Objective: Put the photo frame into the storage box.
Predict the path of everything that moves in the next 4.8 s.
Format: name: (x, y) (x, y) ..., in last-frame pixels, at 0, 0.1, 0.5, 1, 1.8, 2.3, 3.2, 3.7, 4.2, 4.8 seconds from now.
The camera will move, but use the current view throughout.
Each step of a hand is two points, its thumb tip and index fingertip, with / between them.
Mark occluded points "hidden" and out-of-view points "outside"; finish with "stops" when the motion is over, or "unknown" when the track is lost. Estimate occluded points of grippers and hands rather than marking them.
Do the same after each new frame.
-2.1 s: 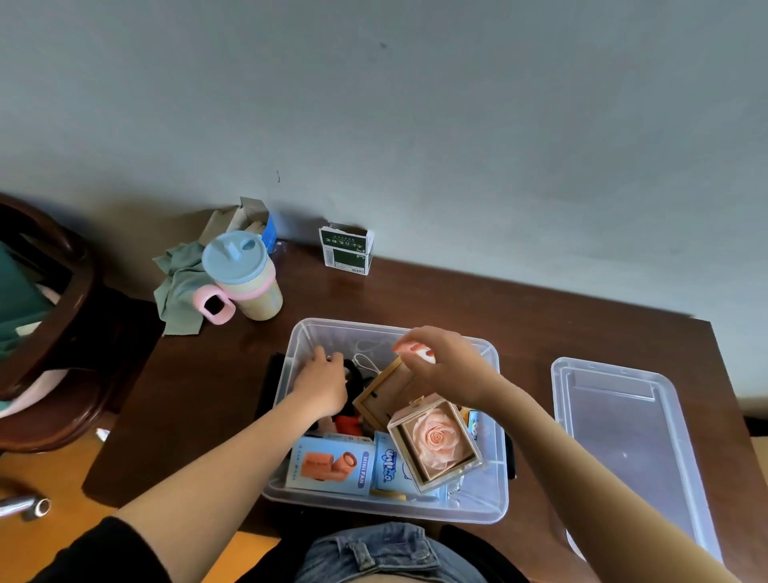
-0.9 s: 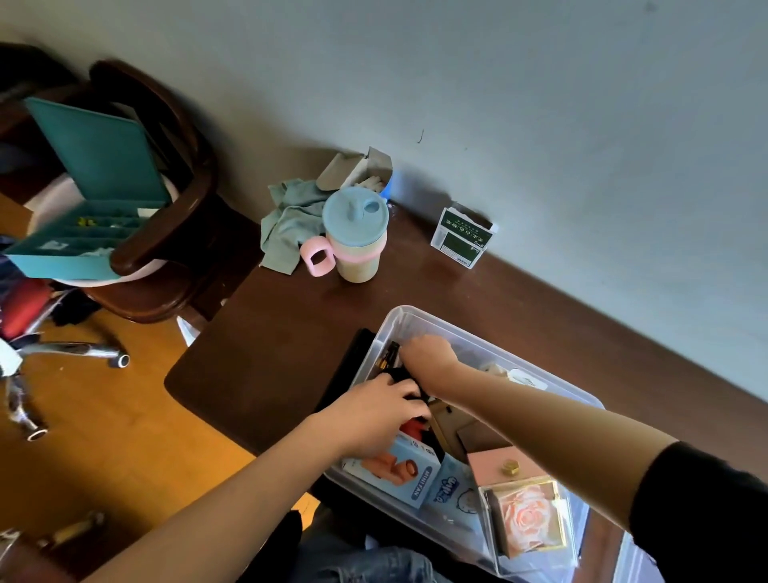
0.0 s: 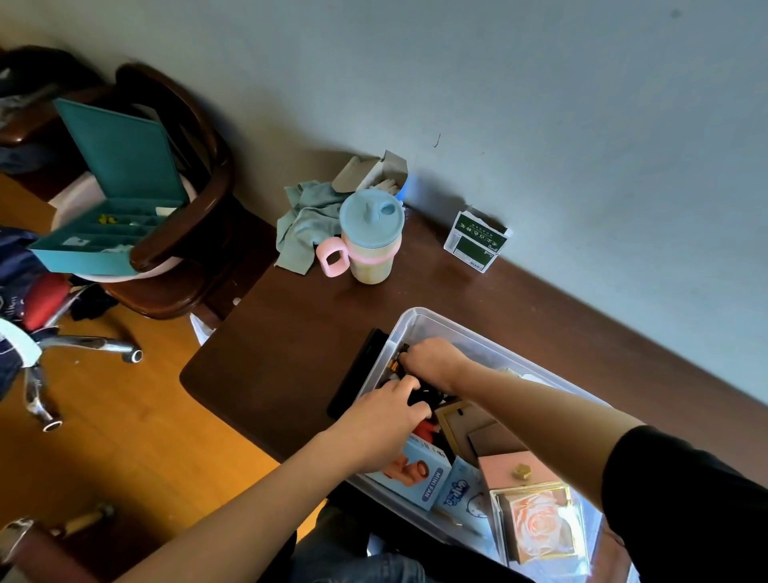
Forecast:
wooden photo frame: (473, 430) (473, 430) (473, 430) (519, 443) (491, 446) (575, 538) stops
pink rose box with clear top: (534, 514) (534, 514) (534, 514) (534, 514) (515, 462) (535, 464) (516, 435) stops
cartoon puzzle cube: hidden hidden hidden hidden (565, 541) (565, 541) (541, 547) (457, 463) (448, 414) (452, 379)
small battery: hidden hidden (444, 351) (634, 475) (623, 480) (616, 483) (615, 488) (562, 463) (552, 466) (559, 470)
left hand: (400, 429)/(426, 400) (400, 429)/(425, 401) (426, 408)/(441, 390) (518, 425)/(504, 385) (459, 353)/(471, 319) (523, 449)/(545, 416) (518, 480)/(550, 507) (460, 443)/(479, 421) (450, 370)/(460, 348) (505, 487)/(508, 489)
right hand: (413, 367)/(413, 368) (413, 365)/(414, 367) (444, 356)/(456, 356) (618, 468)/(614, 487) (552, 457)/(535, 463) (604, 482)/(593, 491) (605, 487)/(611, 510) (552, 460)/(559, 474) (552, 473)/(556, 482) (568, 485)/(569, 479)

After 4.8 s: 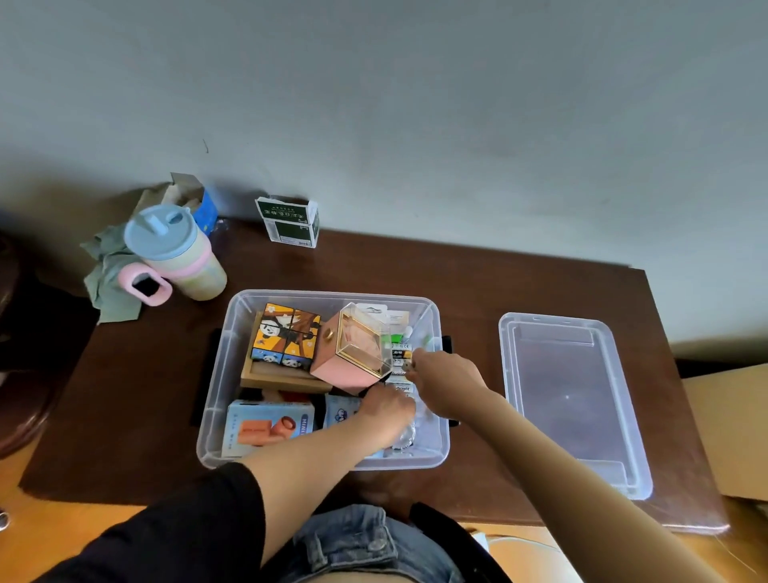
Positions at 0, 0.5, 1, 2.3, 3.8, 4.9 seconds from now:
wooden photo frame: (281, 367) (281, 367) (281, 367) (281, 367) (281, 367) (300, 374)
round metal tin: (402, 435) (300, 386) (247, 389) (247, 389) hidden (265, 393)
blue wet wipes pack: (340, 412) (340, 412) (371, 442) (360, 433) (340, 431) (340, 431)
small battery: (409, 364) (402, 367) (391, 390) hidden hidden hidden
left hand: (389, 405)/(396, 407) (288, 373)/(317, 362) (367, 413)/(388, 414) (362, 437)/(376, 421) (286, 369)/(294, 368) (272, 391)/(260, 358)
right hand: (417, 371)/(420, 368) (413, 367)/(412, 363) (405, 389)/(406, 386) (407, 428)/(405, 422) (357, 357)/(371, 363) (270, 346)/(268, 355)

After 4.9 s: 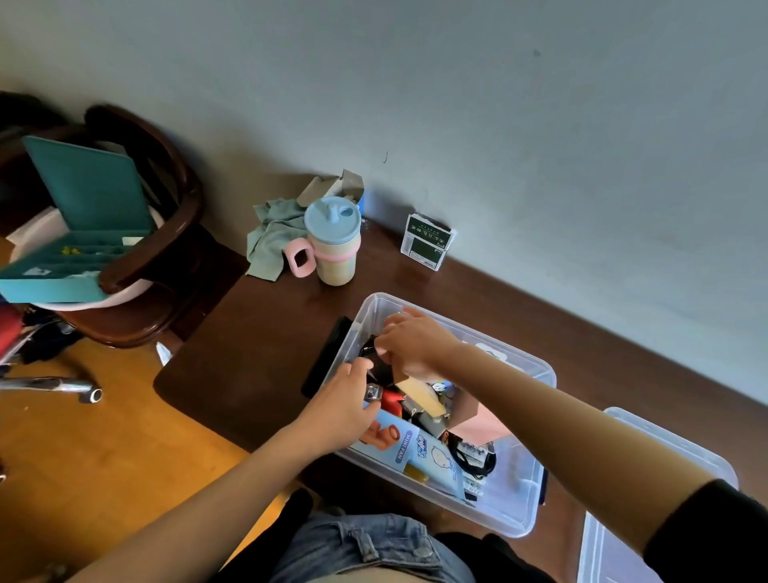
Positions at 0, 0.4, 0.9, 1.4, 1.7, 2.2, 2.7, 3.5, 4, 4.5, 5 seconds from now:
wooden photo frame: (421, 392) (433, 388) (437, 347) stops
round metal tin: (371, 392) (378, 401) (373, 361) stops
left hand: (381, 394)/(377, 359) (377, 401)/(383, 381) (393, 422)/(409, 389) (390, 429)/(405, 392) (385, 423)/(404, 392) (388, 422)/(405, 390) (390, 419)/(404, 389) (388, 417)/(400, 392) (390, 416)/(403, 392) (392, 415)/(404, 390) (391, 410)/(399, 386)
right hand: (389, 351)/(383, 358) (419, 349)/(409, 353) (398, 363)/(398, 368) (376, 359)/(375, 363) (376, 360)/(380, 362) (368, 344)/(376, 353) (392, 354)/(397, 337) (387, 328)/(380, 321) (386, 333)/(382, 339) (383, 334)/(378, 337) (379, 347)/(379, 328)

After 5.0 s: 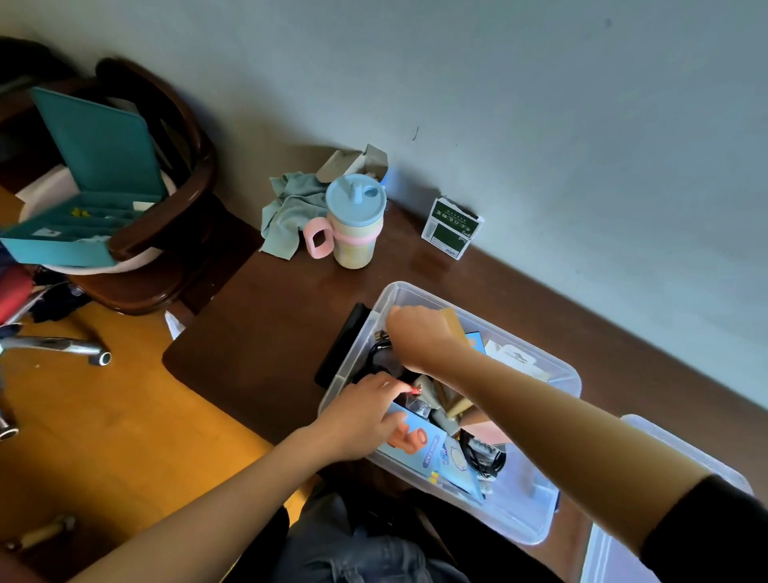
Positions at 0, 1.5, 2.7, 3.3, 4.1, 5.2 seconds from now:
pink rose box with clear top: (485, 427) (495, 421) (421, 310) (417, 323) stops
cartoon puzzle cube: (478, 348) (478, 348) (451, 379) (447, 364) stops
blue wet wipes pack: (456, 463) (456, 463) (456, 463) (457, 483) hidden hidden
black and gold battery: hidden (526, 472) (500, 426) (513, 416) (472, 490) (467, 487)
left hand: (406, 406)/(415, 381) (497, 435)/(543, 384) (481, 391)/(480, 369) (483, 487)/(452, 454) (451, 431)/(459, 422) (454, 439)/(458, 434)
right hand: (396, 339)/(397, 318) (537, 491)/(535, 489) (516, 442)/(508, 430) (527, 433)/(521, 417) (496, 480)/(485, 469) (499, 449)/(494, 446)

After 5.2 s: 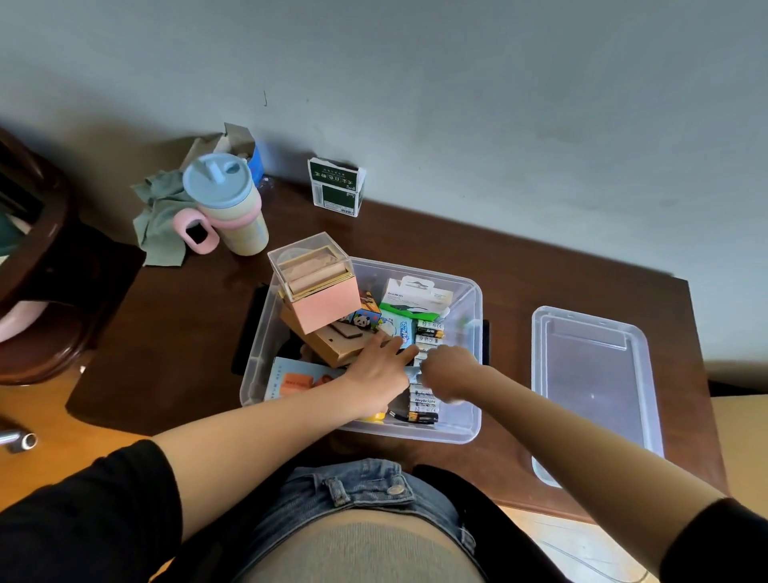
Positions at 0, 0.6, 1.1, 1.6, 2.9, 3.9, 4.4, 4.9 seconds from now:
pink rose box with clear top: (314, 282) (314, 282) (314, 282) (314, 282) (314, 282) (313, 283) (414, 329) (396, 340)
blue box with orange picture: (300, 382) (300, 382) (300, 382) (300, 382) (315, 390) (307, 389) stops
blue wet wipes pack: hidden (407, 384) (412, 379) (411, 379) (377, 394) (387, 404) stops
left hand: (388, 379)/(392, 373) (387, 382)/(386, 384) (388, 382)/(387, 385) (388, 381)/(387, 384) (329, 381)/(309, 363) (303, 330)/(315, 259) (322, 311)/(338, 263) (316, 329)/(339, 295)
right hand: (433, 373)/(430, 373) (443, 337)/(432, 338) (441, 336)/(429, 336) (443, 334)/(431, 335) (392, 385)/(394, 375) (348, 250)/(342, 294) (449, 309)/(426, 325) (429, 320)/(448, 329)

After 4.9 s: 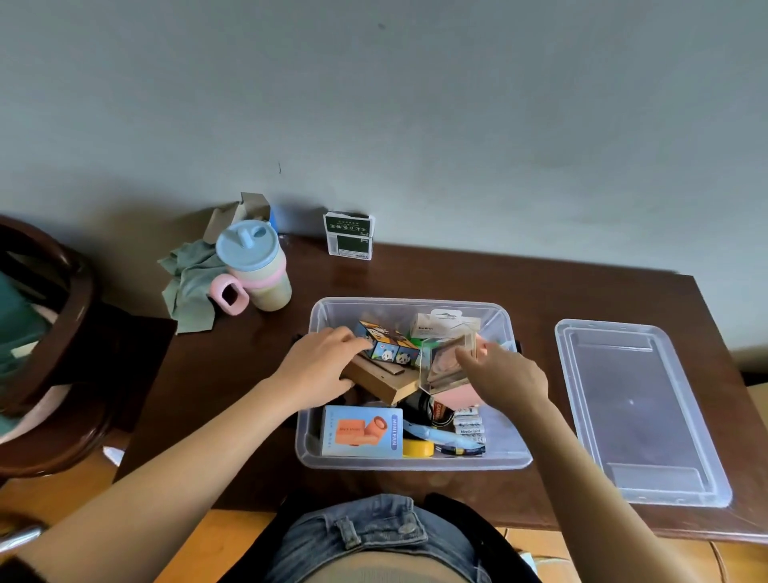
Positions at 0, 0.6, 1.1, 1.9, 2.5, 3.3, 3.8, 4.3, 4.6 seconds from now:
wooden photo frame: (382, 374) (372, 338) (377, 345) (424, 317) (401, 339) stops
blue box with orange picture: (361, 432) (361, 432) (372, 432) (357, 351) (356, 365) (345, 334) stops
left hand: (358, 372)/(375, 335) (345, 345)/(340, 331) (386, 443)/(375, 398) (364, 334)/(341, 301) (347, 369)/(348, 354) (348, 407)/(357, 379) (354, 417)/(373, 376) (355, 429)/(377, 383) (376, 424)/(378, 391)
right hand: (465, 348)/(482, 354) (390, 353)/(390, 317) (395, 349)/(382, 316) (443, 334)/(439, 311) (414, 352)/(411, 321) (403, 386)/(403, 388) (391, 406)/(386, 409) (414, 391)/(411, 396) (406, 398)/(403, 402)

